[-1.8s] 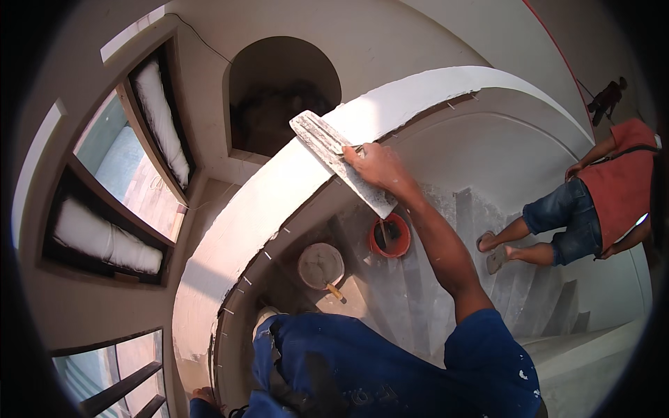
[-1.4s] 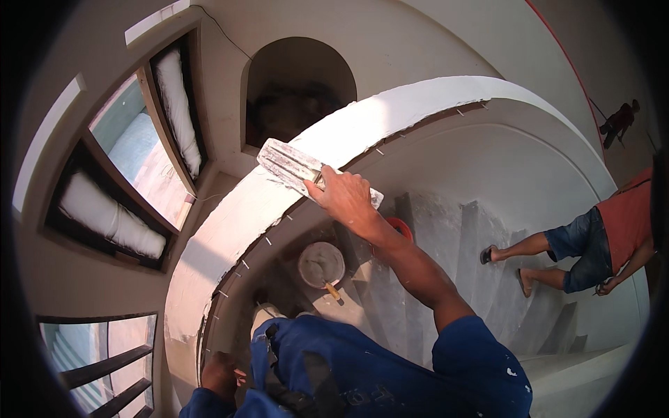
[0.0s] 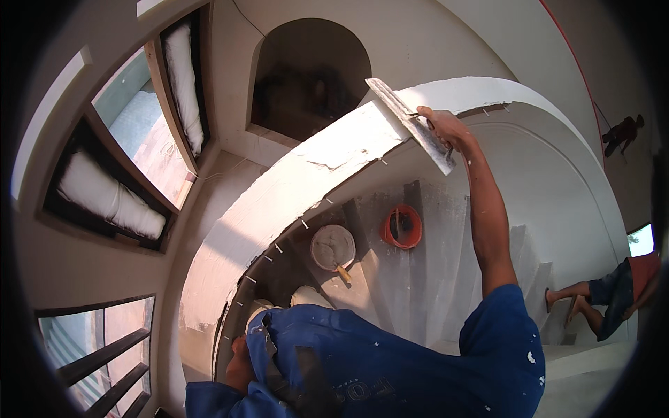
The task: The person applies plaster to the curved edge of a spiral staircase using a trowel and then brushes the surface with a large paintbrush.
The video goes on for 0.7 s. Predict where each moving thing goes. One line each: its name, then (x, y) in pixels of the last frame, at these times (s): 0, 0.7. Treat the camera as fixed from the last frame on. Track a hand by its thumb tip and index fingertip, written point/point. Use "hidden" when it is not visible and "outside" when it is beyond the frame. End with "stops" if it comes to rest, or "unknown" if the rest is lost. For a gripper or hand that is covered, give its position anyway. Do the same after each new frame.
rectangular plastering trowel: (412, 124) (247, 279)
right hand: (416, 106)/(428, 127) (252, 268)/(275, 265)

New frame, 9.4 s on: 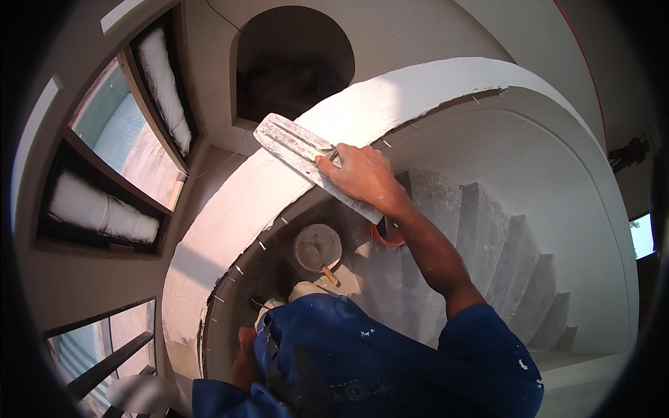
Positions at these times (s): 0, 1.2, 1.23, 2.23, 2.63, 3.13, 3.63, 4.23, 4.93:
rectangular plastering trowel: (318, 164) (214, 288) (210, 295) (205, 285) (302, 200) (200, 325) (195, 313) (201, 325) (252, 247)
left hand: (253, 326)/(250, 330) (244, 342)/(245, 345) (245, 344)/(246, 347) (257, 355)/(258, 357) (257, 354)/(259, 356) (261, 358)/(262, 358) (221, 339)/(224, 337) (251, 356)/(250, 354) (260, 354)/(260, 353)
right hand: (324, 161)/(343, 160) (215, 286)/(237, 279) (211, 294)/(232, 285) (206, 303)/(221, 294) (297, 193)/(308, 210) (199, 320)/(215, 327) (200, 320)/(211, 323) (207, 342)/(217, 332) (246, 236)/(259, 247)

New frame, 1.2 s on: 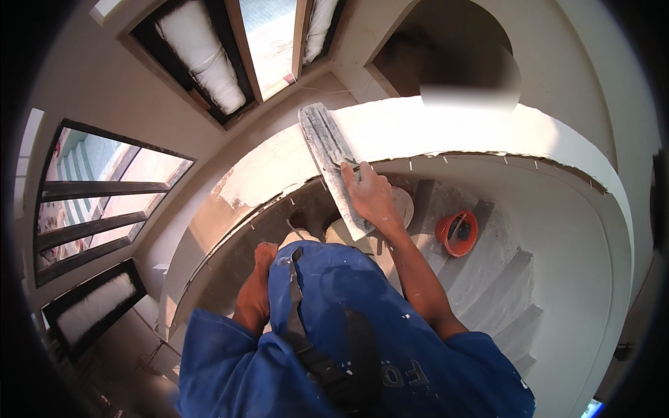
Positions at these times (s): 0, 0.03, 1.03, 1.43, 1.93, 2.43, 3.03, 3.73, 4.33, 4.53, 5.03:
rectangular plastering trowel: (336, 169) (324, 173) (324, 161) (471, 157) (278, 194) (287, 180) (274, 197) (404, 161) (259, 203) (282, 181) (464, 147)
left hand: (275, 244)/(271, 247) (274, 246)/(270, 249) (272, 263)/(270, 265) (274, 262)/(272, 265) (274, 267)/(272, 269) (265, 225)/(267, 225) (270, 259)/(269, 258) (276, 264)/(276, 263) (275, 271)/(275, 270) (273, 267)/(273, 267) (278, 250)/(277, 250)
right hand: (346, 167)/(360, 178) (333, 171)/(348, 180) (311, 178)/(329, 181) (474, 149)/(468, 167) (283, 189)/(291, 207) (287, 190)/(294, 200) (266, 216)/(282, 213) (410, 148)/(410, 165) (251, 217)/(268, 214) (271, 199)/(290, 198) (467, 137)/(466, 157)

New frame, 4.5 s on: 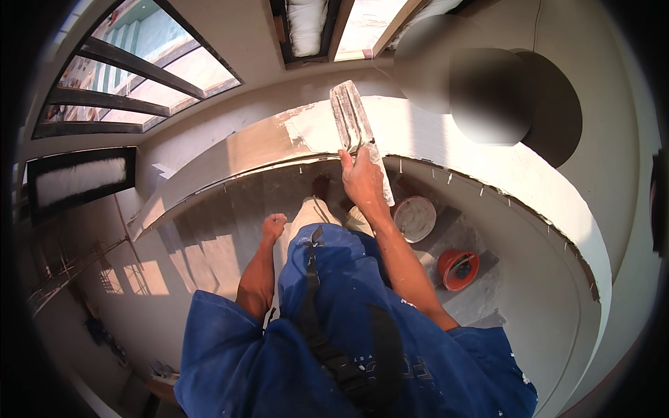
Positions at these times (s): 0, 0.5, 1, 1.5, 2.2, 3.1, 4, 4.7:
rectangular plastering trowel: (361, 142) (528, 200) (440, 164) (318, 163) (351, 150) (522, 216) (591, 299) (598, 310)
left hand: (285, 218)/(284, 218) (298, 205)/(297, 204) (293, 209)/(292, 208) (287, 180)/(290, 182) (289, 172)/(294, 179) (287, 205)/(288, 209) (318, 199)/(319, 201) (326, 202)/(327, 205)
right hand: (342, 153)/(358, 162) (535, 194)/(524, 209) (450, 162)/(443, 180) (318, 167)/(328, 177) (335, 161)/(349, 165) (533, 207)/(522, 216) (599, 297)/(597, 305) (608, 310)/(604, 318)

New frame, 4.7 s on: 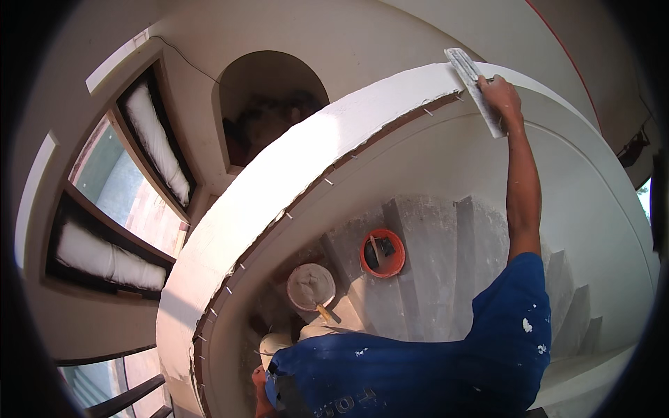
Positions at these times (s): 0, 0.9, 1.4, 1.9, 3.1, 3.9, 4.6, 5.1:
rectangular plastering trowel: (477, 92) (449, 105) (371, 141) (347, 150) (206, 293) (219, 308) (204, 344) (194, 366)
left hand: (259, 362)/(263, 362) (249, 350)/(252, 352) (247, 355)/(251, 358) (242, 353)/(246, 356) (245, 360)/(249, 362) (279, 387)/(281, 387) (274, 401)/(273, 401) (258, 402)/(258, 401)
right hand: (479, 76)/(492, 81) (450, 89)/(464, 100) (383, 123)/(404, 130) (352, 141)/(377, 149) (211, 302)/(231, 298) (217, 307)/(232, 309) (198, 347)/(208, 345) (192, 375)/(198, 362)

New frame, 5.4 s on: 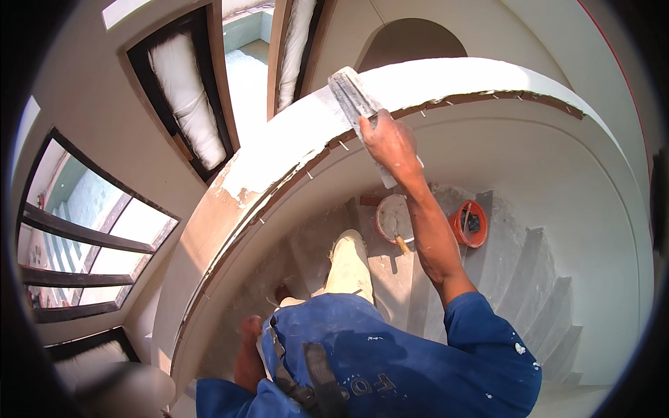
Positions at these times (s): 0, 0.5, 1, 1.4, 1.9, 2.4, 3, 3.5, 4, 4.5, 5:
rectangular plastering trowel: (373, 124) (502, 96) (299, 194) (329, 227) (321, 264) (266, 303) (288, 338) (279, 352) (259, 351) (258, 390) (269, 405)
orange bucket with tools: (468, 225) (468, 225) (468, 225) (468, 225) (468, 225) (468, 225) (466, 224) (468, 229) (451, 254) (359, 274) (319, 254)
left hand: (258, 317)/(260, 319) (256, 313)/(259, 317) (250, 294)/(251, 295) (262, 269)/(269, 271) (323, 273)/(317, 280) (265, 295)/(271, 294) (283, 339)/(292, 337) (275, 353)/(278, 346) (256, 351)/(259, 351) (252, 390)/(253, 390) (265, 408)/(267, 411)
right hand: (362, 121)/(380, 125) (504, 80)/(506, 98) (296, 186)/(313, 186) (324, 259)/(335, 244) (349, 296)/(352, 288) (455, 239)/(462, 234) (450, 227)/(456, 228) (490, 212)/(492, 223) (494, 228)/(493, 245) (371, 258)/(383, 270) (326, 251)/(328, 254)

